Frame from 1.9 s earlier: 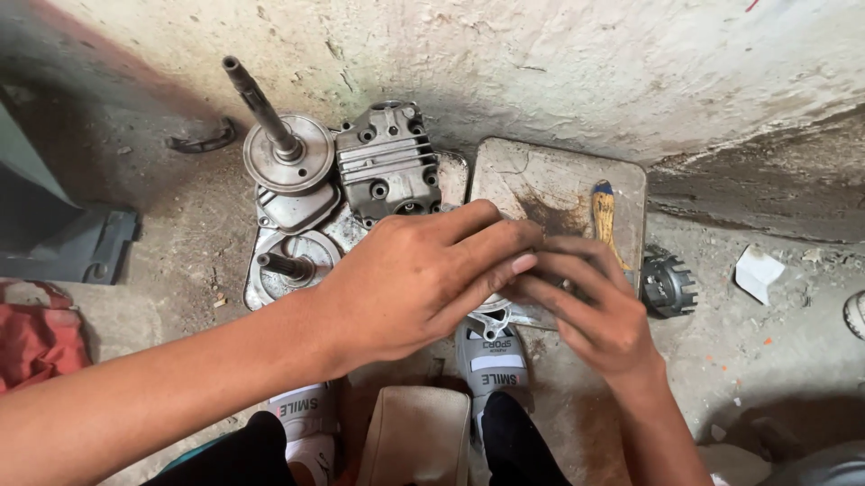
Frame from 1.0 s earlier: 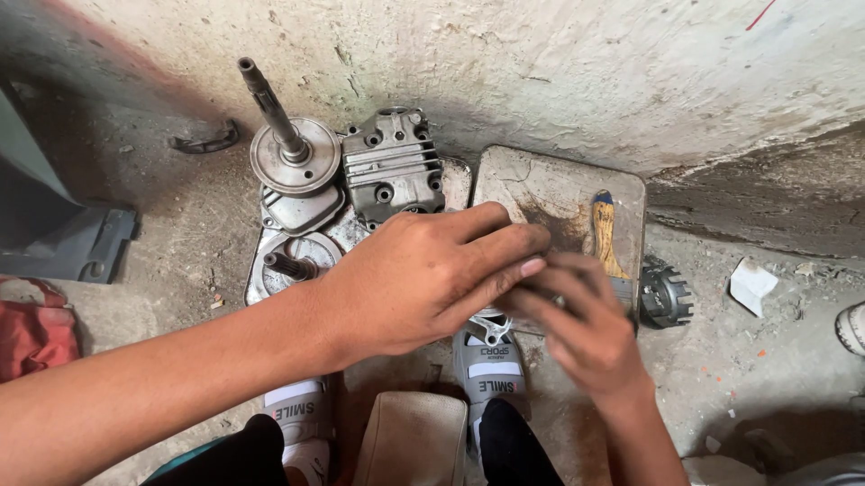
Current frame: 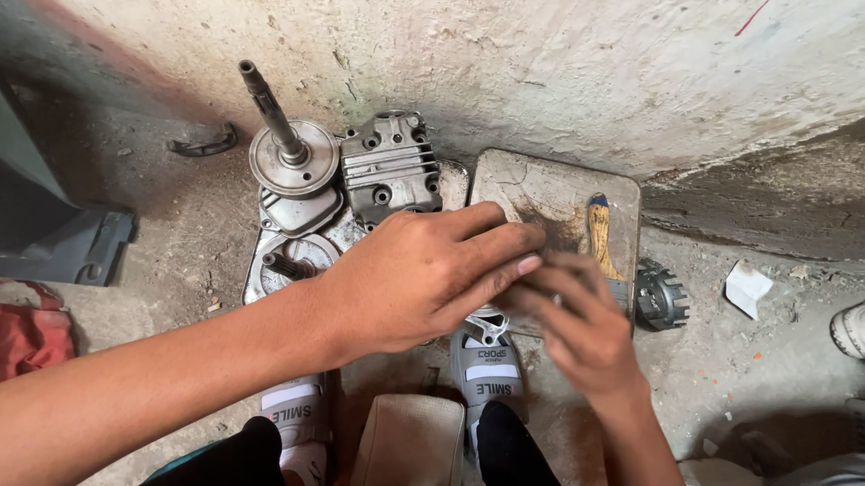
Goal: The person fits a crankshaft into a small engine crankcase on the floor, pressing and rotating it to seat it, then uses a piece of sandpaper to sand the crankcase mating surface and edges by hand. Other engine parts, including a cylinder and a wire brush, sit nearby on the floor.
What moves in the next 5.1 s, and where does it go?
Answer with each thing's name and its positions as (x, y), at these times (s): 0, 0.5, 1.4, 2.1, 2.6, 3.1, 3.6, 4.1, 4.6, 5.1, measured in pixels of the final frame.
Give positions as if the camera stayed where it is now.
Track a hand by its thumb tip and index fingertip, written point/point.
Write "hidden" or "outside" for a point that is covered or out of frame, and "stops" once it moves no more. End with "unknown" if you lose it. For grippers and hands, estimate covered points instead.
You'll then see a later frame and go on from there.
right hand: (528, 303)/(516, 286) (538, 303)/(518, 282) (544, 299)/(524, 277) (522, 303)/(521, 281) (526, 317)/(511, 303) (519, 313)/(506, 299) (536, 295)/(527, 277) (517, 325)/(505, 302) (541, 304)/(516, 290) (544, 314)/(524, 289)

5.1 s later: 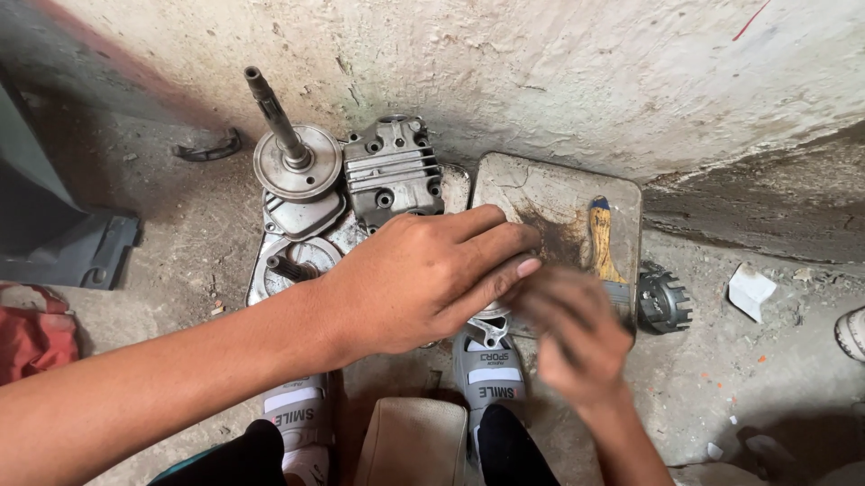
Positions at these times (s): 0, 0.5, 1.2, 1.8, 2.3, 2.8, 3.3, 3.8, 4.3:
right hand: (543, 315)/(524, 290) (521, 340)/(493, 324) (522, 342)/(496, 327) (516, 339)/(497, 322) (545, 325)/(517, 308) (546, 307)/(525, 292) (515, 341)/(491, 327) (557, 302)/(538, 277) (522, 336)/(499, 325)

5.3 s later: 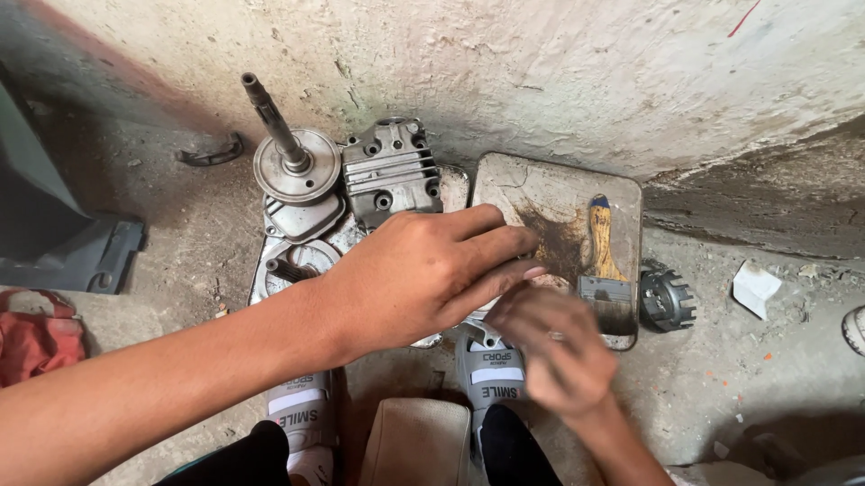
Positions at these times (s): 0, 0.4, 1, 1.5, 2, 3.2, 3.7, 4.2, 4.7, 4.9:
brown piece of sandpaper: (501, 307) (502, 306) (534, 303) (501, 309) (530, 305) hidden hidden (548, 299) (552, 297) (564, 275)
right hand: (531, 325)/(507, 317) (498, 348)/(490, 330) (558, 307)/(538, 281) (506, 352)/(489, 332) (549, 305)/(531, 284) (534, 330)/(505, 317) (542, 325)/(521, 311) (580, 273)/(569, 264) (574, 278)/(595, 258) (561, 295)/(585, 250)

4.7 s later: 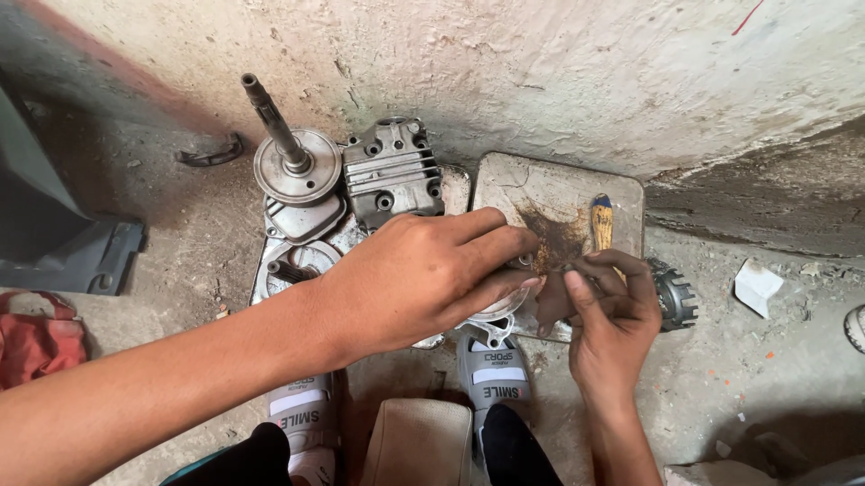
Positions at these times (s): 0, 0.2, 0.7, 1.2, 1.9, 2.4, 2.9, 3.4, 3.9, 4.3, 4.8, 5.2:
brown piece of sandpaper: (554, 297) (566, 275) (562, 276) (569, 288) (643, 379) (643, 383) (662, 391) (657, 391) (639, 369) (584, 282) (574, 280) (573, 290)
left hand: (526, 288)/(527, 246) (525, 287)/(532, 244) (524, 288)/(528, 249) (524, 288)/(528, 249) (520, 278)/(527, 242) (518, 278)/(528, 239) (517, 278)/(528, 239) (520, 278)/(531, 238) (520, 281)/(516, 244) (519, 284)/(516, 242) (519, 292)/(502, 245) (518, 284)/(494, 258)
right hand: (576, 278)/(597, 258) (563, 295)/(587, 250) (598, 281)/(579, 258) (610, 278)/(583, 264) (681, 346)/(636, 368) (684, 363)/(633, 365) (668, 349)/(653, 375) (662, 366)/(646, 377) (667, 361)/(631, 354) (612, 274)/(600, 263) (564, 286)/(581, 269) (567, 296)/(600, 283)

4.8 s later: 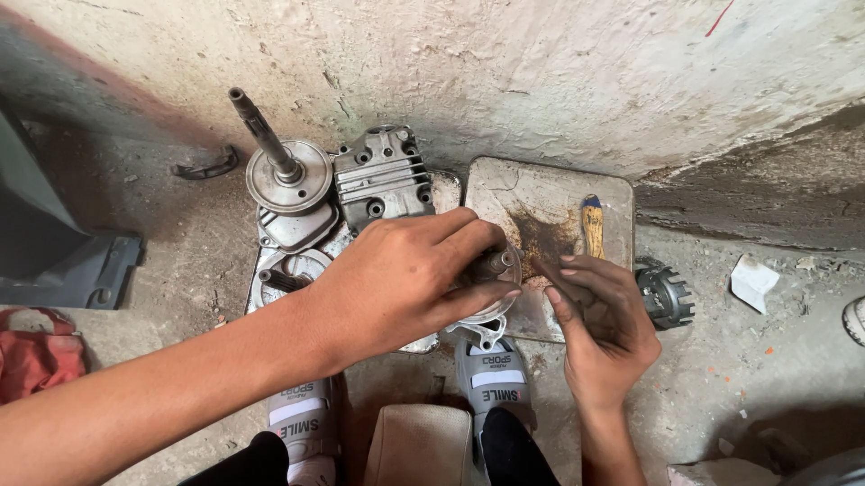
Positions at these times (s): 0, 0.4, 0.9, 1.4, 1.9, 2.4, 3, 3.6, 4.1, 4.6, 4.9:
brown piece of sandpaper: (564, 282) (562, 292) (565, 300) (467, 326) (517, 305) (504, 320) (502, 320) (504, 320) (464, 338) (507, 310) (509, 310)
metal crankshaft with round disc: (488, 292) (486, 293) (484, 291) (477, 297) stops
left hand: (507, 297)/(489, 250) (506, 288)/(482, 263) (502, 288)/(478, 260) (514, 286)/(501, 261) (514, 289)/(505, 266) (513, 289)/(504, 262) (512, 288)/(505, 262) (513, 289)/(506, 263) (514, 290)/(513, 263) (509, 286)/(516, 258) (504, 289)/(516, 256)
right hand: (554, 289)/(570, 272) (558, 298)/(589, 284) (559, 304)/(587, 290) (492, 350)/(483, 320) (524, 305)/(518, 285) (519, 327)/(502, 299) (513, 326)/(493, 307) (499, 323)/(505, 301) (486, 351)/(475, 325) (517, 313)/(508, 290) (519, 309)/(508, 291)

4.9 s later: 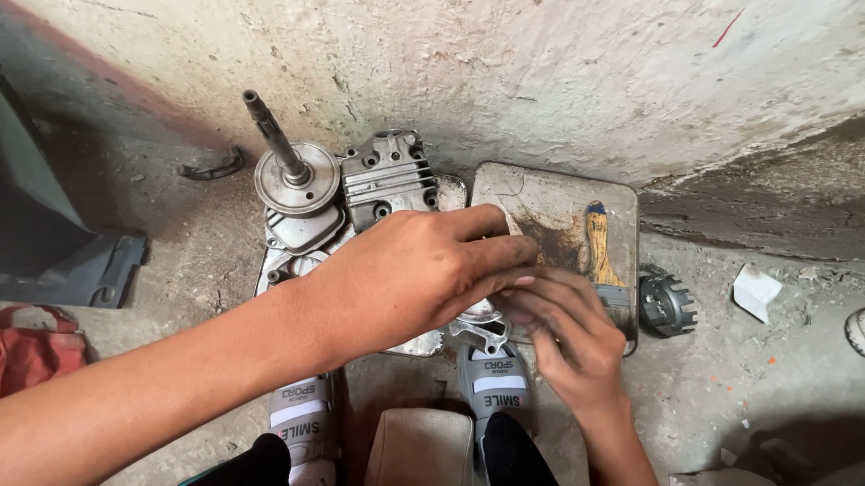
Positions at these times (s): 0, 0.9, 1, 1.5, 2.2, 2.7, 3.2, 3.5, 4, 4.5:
right hand: (526, 310)/(516, 292) (514, 335)/(489, 308) (533, 313)/(518, 289) (502, 344)/(478, 319) (522, 328)/(505, 301) (541, 307)/(524, 285) (490, 354)/(470, 329) (515, 333)/(490, 314) (501, 333)/(480, 319) (514, 328)/(495, 307)

